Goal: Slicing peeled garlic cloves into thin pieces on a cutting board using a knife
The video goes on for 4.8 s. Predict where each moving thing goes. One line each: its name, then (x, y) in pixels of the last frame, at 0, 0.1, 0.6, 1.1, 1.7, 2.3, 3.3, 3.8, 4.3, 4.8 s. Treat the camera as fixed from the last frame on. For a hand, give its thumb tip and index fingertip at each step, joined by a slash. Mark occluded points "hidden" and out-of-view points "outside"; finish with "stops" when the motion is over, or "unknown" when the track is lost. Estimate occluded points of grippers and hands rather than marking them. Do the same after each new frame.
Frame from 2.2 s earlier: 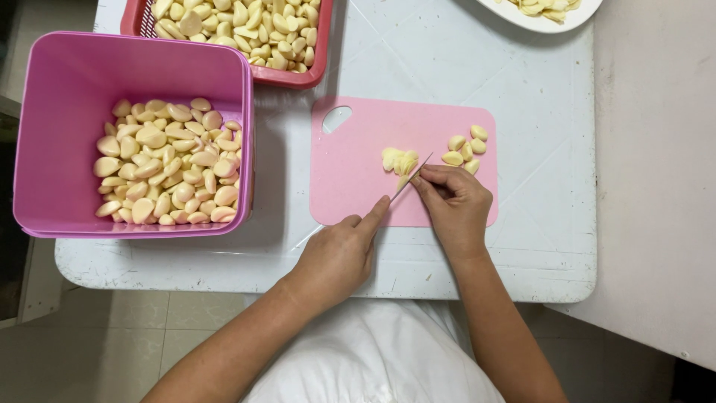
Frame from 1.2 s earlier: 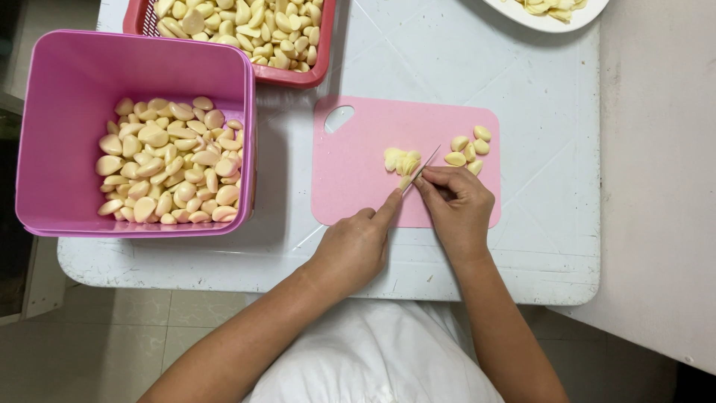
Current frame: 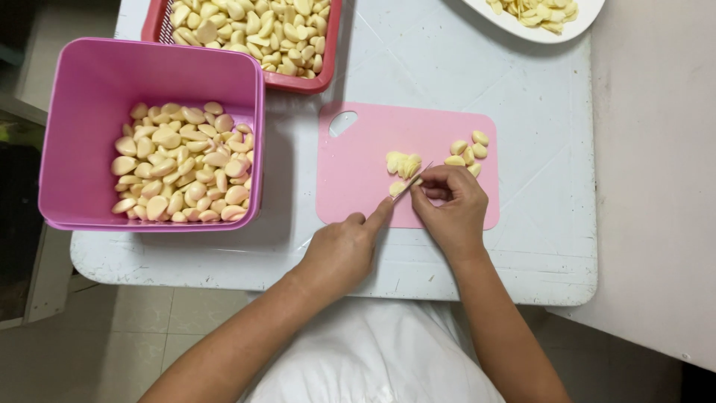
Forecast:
small kitchen knife: (407, 187) (407, 185) (386, 204) (391, 196) (400, 196) (404, 183) (406, 190) (410, 189) (418, 180) (419, 180)
peeled garlic clove: (417, 181) (416, 182) (370, 131) hidden hidden hidden hidden hidden hidden hidden
peeled garlic clove: (454, 161) (454, 161) (454, 161) (454, 161) (455, 164) (416, 181) (421, 179) stops
left hand: (364, 237)/(384, 203) (366, 228)/(385, 198) (355, 223)/(371, 207) (354, 221)/(378, 199) (360, 228)/(374, 206) (371, 230)/(382, 201) (372, 238)/(384, 212) (374, 238)/(387, 209) (383, 228)/(397, 198) (383, 231)/(397, 199)
right hand: (414, 186)/(423, 176) (409, 185)/(422, 179) (364, 136)/(378, 116) (420, 69)/(411, 39) (457, 170)/(456, 160) (420, 189)/(417, 182) (422, 181)/(430, 173) stops

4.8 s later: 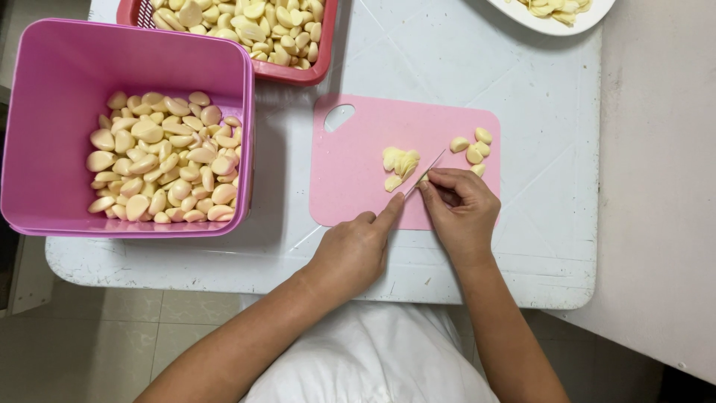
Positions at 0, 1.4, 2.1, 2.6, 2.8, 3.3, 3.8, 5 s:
small kitchen knife: (420, 181) (414, 188) (418, 182) (413, 190) (413, 192) (414, 189) (421, 183) (409, 196)
left hand: (380, 235)/(395, 200) (373, 244)/(389, 210) (380, 240)/(396, 203) (372, 243)/(387, 209) (370, 247)/(386, 213) (374, 244)/(388, 212) (380, 238)/(397, 203) (367, 250)/(383, 217)

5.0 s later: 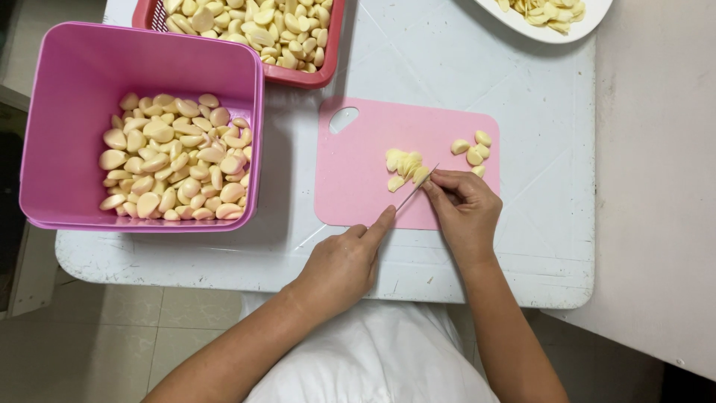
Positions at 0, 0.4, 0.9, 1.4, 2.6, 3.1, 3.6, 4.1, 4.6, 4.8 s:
small kitchen knife: (413, 194) (417, 189) (423, 184) (425, 181) (417, 189) (421, 186) (427, 180) (421, 188) (412, 185) (409, 187)
left hand: (372, 246)/(387, 214) (379, 243)/(393, 210) (385, 239)/(401, 204) (386, 231)/(403, 198) (377, 242)/(392, 210) (383, 239)/(397, 206) (389, 235)/(404, 200) (380, 242)/(397, 205) (374, 226)/(390, 201) (372, 229)/(387, 203)

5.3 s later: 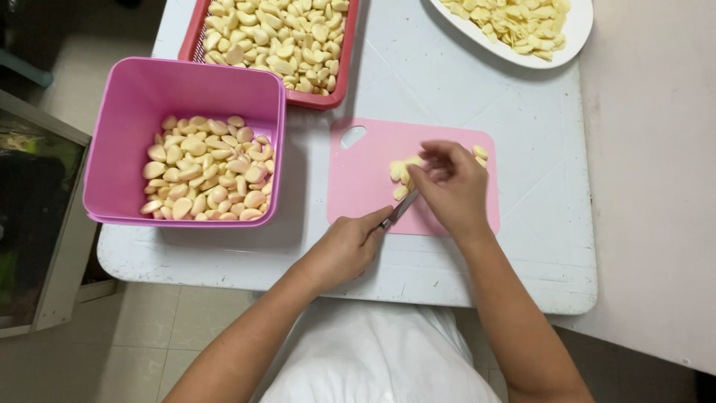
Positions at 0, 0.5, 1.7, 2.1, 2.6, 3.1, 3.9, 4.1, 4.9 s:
small kitchen knife: (403, 207) (404, 203) (421, 194) (422, 196) (422, 197) (426, 193) (426, 192) (429, 190) (426, 195)
peeled garlic clove: (460, 158) (460, 158) (435, 188) stops
left hand: (377, 230)/(387, 213) (375, 230)/(393, 211) (389, 236)/(399, 212) (390, 241)/(400, 216) (390, 243)/(402, 216) (393, 240)/(405, 213) (391, 239)/(405, 209) (393, 237)/(407, 208) (390, 244)/(403, 214)
right hand: (407, 167)/(426, 145) (445, 110)/(419, 99) (432, 195)/(439, 184) stops

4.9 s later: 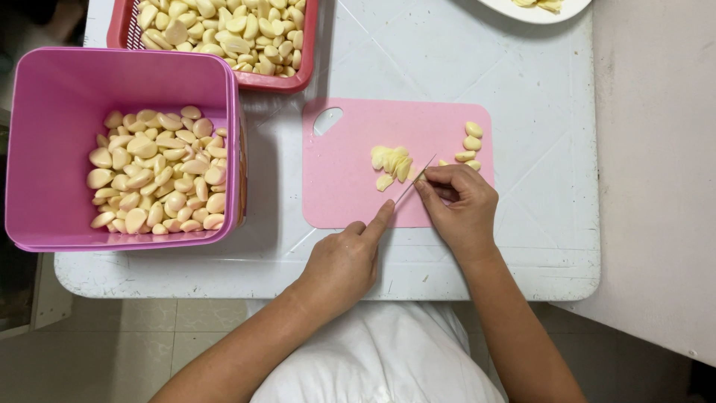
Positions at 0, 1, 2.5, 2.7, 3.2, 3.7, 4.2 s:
small kitchen knife: (409, 187) (410, 185) (420, 177) (424, 171) (411, 189) stops
left hand: (370, 244)/(385, 208) (371, 243)/(388, 205) (382, 233)/(399, 196) (386, 227)/(403, 189) (369, 246)/(388, 210) (368, 241)/(386, 206) (366, 255)/(384, 214)

